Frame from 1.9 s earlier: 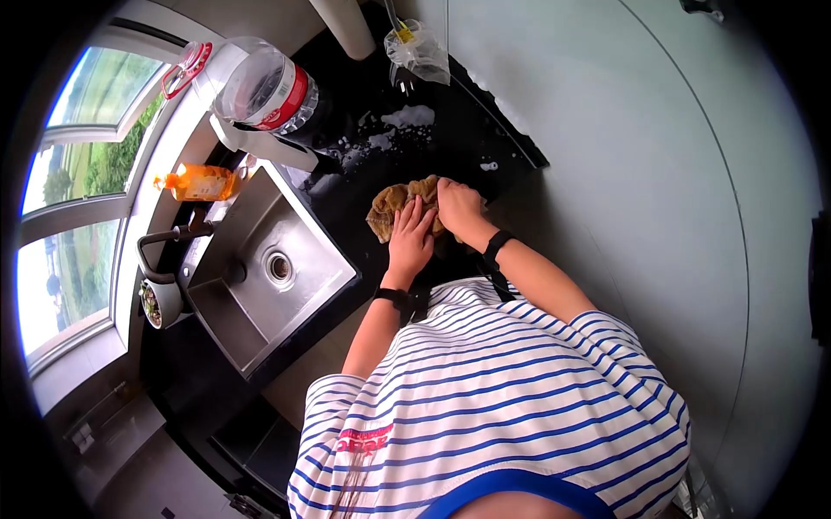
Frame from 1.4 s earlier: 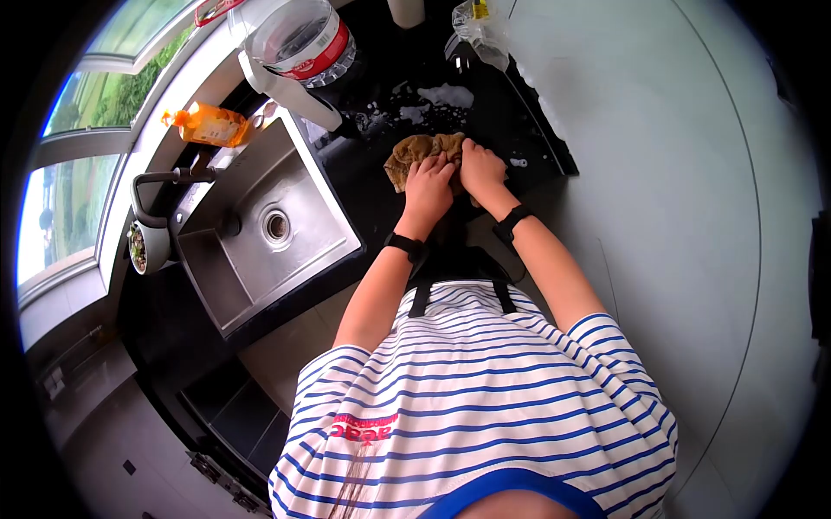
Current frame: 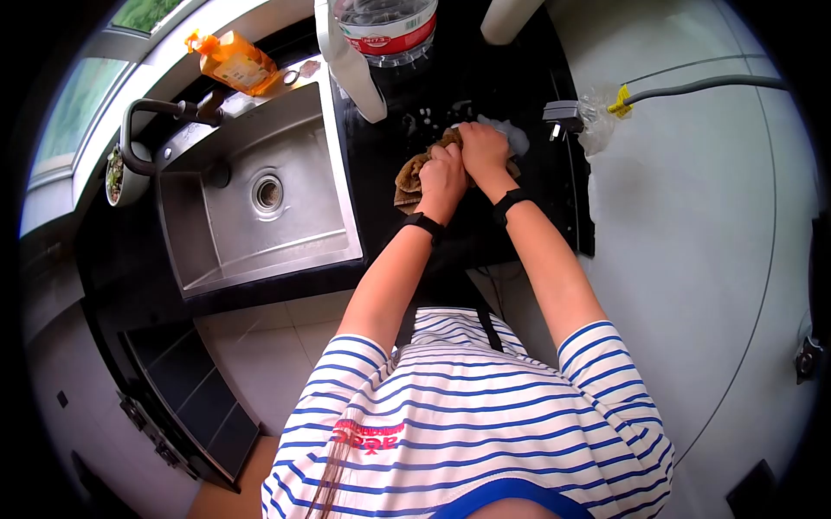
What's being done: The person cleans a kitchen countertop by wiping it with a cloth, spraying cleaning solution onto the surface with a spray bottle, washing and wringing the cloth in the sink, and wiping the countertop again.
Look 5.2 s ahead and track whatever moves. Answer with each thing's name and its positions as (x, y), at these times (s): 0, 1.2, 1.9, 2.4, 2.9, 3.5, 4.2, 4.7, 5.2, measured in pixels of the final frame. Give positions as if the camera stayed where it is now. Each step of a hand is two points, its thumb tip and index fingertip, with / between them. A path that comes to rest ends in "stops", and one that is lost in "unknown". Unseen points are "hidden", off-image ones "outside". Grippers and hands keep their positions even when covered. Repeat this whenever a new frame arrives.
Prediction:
brown cleaning cloth: (428, 166) (447, 127) (450, 95) (453, 176) (460, 184) (468, 124) (479, 96) (480, 96) (440, 209)
left hand: (458, 159)/(448, 157) (452, 127)/(449, 131) (459, 94)/(455, 97) (480, 183)/(474, 183) (483, 187)/(476, 188) (495, 124)/(488, 124) (501, 94)/(493, 93) (503, 93)/(496, 92) (461, 217)/(451, 214)
right hand: (464, 136)/(463, 134) (473, 130)/(475, 129) (479, 96)/(479, 98) (499, 189)/(501, 190) (497, 191)/(502, 190) (510, 127)/(511, 124) (517, 96)/(519, 96) (522, 99)/(524, 98) (478, 215)/(481, 212)

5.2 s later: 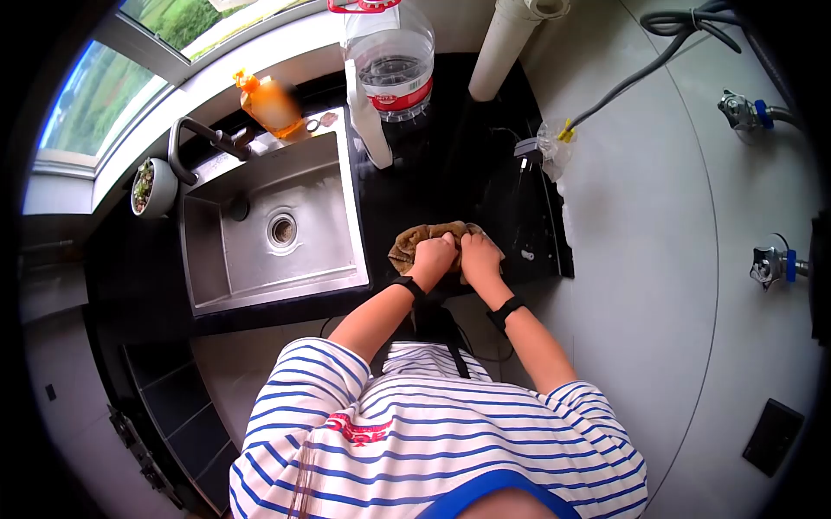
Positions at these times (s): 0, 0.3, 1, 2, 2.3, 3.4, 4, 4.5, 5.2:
brown cleaning cloth: (435, 241) (428, 264) (356, 276) (230, 203) (231, 199) (211, 197) (235, 196) (221, 207) (256, 229)
dark faucet lever handle: (241, 138) (241, 138) (241, 138) (230, 139) (234, 137) (217, 144) (217, 144) (221, 145) (231, 142)
left hand: (453, 248)/(444, 245) (439, 274)/(430, 273) (353, 257)/(359, 259) (217, 191)/(223, 177) (219, 186)/(225, 171) (213, 206)/(214, 182) (239, 207)/(232, 201) (226, 222)/(220, 214) (246, 244)/(247, 225)
right hand: (467, 246)/(469, 244) (455, 268)/(456, 266) (350, 261)/(343, 259) (233, 145)/(238, 140) (246, 139)/(250, 128) (214, 203)/(224, 187) (235, 179)/(246, 166) (229, 165)/(247, 142) (273, 197)/(265, 204)

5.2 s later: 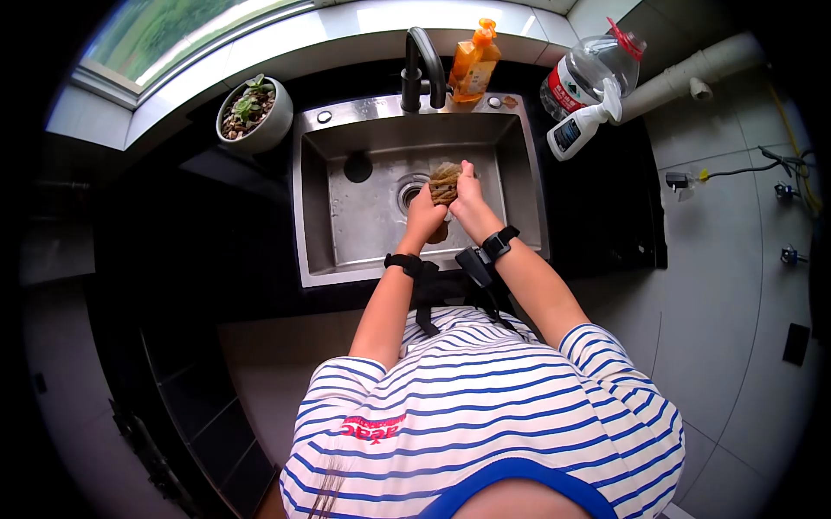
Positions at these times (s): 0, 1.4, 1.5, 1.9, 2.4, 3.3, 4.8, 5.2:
brown cleaning cloth: (444, 188) (464, 194) (462, 201) (457, 218) (444, 228) (438, 201) (632, 261) (638, 245)
left hand: (441, 200)/(440, 181) (470, 189)/(453, 162) (461, 177)/(455, 163) (453, 181)/(461, 191) (450, 187)/(464, 191) (428, 177)/(438, 182) (617, 242)/(611, 232) (609, 221)/(614, 202)
right hand: (466, 159)/(448, 165) (479, 177)/(468, 183) (474, 176)/(469, 185) (458, 193)/(464, 197) (427, 217)/(442, 216) (454, 186)/(454, 195) (659, 275)/(656, 277) (670, 254)/(673, 258)

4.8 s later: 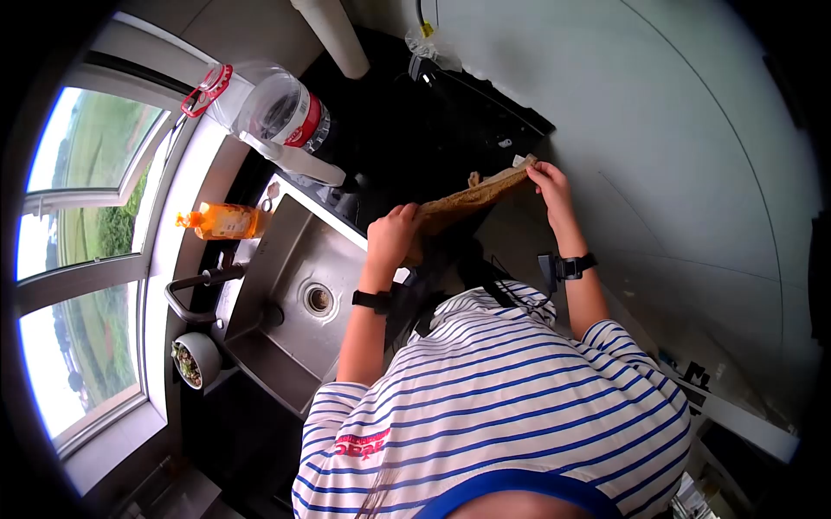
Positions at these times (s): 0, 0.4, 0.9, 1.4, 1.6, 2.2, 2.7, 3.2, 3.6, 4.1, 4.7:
brown cleaning cloth: (470, 201) (476, 164) (455, 150) (403, 111) (391, 99) (371, 154) (418, 171) (367, 163) (385, 184) (388, 188) (394, 182)
left hand: (424, 216)/(413, 209) (423, 180)/(410, 159) (453, 158)/(425, 141) (405, 115)/(381, 104) (393, 105)/(372, 95) (399, 157)/(372, 156) (432, 182)/(401, 166) (383, 157)/(354, 161) (413, 192)/(385, 185) stops
right hand: (527, 168)/(529, 171) (522, 128)/(537, 121) (460, 153)/(492, 120) (404, 110)/(420, 88) (395, 98)/(400, 62) (381, 152)/(356, 139) (435, 181)/(415, 152) (353, 160)/(329, 147) (390, 183)/(370, 172) (371, 178)/(351, 160) (365, 168)/(364, 163)

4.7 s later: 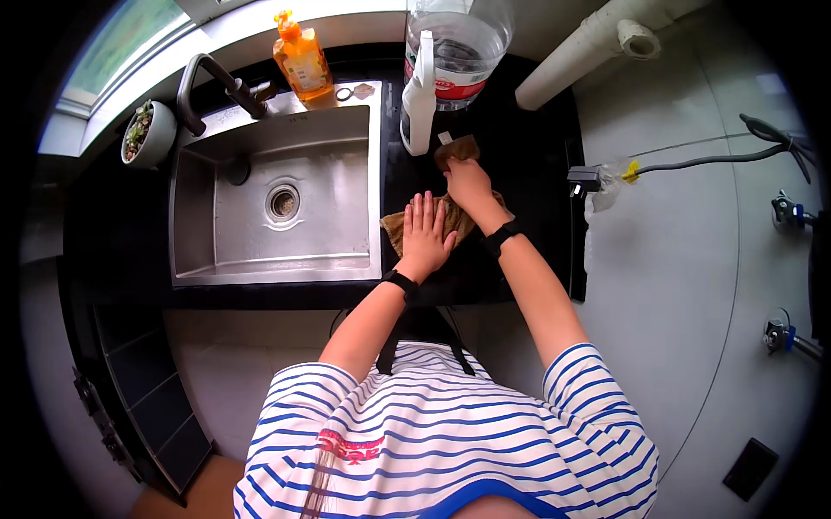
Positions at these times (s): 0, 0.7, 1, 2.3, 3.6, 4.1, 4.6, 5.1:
brown cleaning cloth: (451, 208) (449, 189) (452, 181) (455, 207) (444, 193) (445, 190) (445, 188) (448, 207)
left hand: (453, 232)/(440, 200) (459, 214)/(436, 184) (462, 202)/(438, 173) (455, 228)/(449, 191) (442, 209)/(433, 180) (441, 209)/(432, 179) (442, 208)/(434, 179) (441, 214)/(437, 184)
right hand: (446, 172)/(450, 167) (446, 134)/(449, 133) (443, 130)/(444, 129) (451, 177)/(455, 171) (451, 149)/(448, 148) (451, 149)/(451, 147) (449, 134)/(447, 129) (459, 193)/(465, 184)

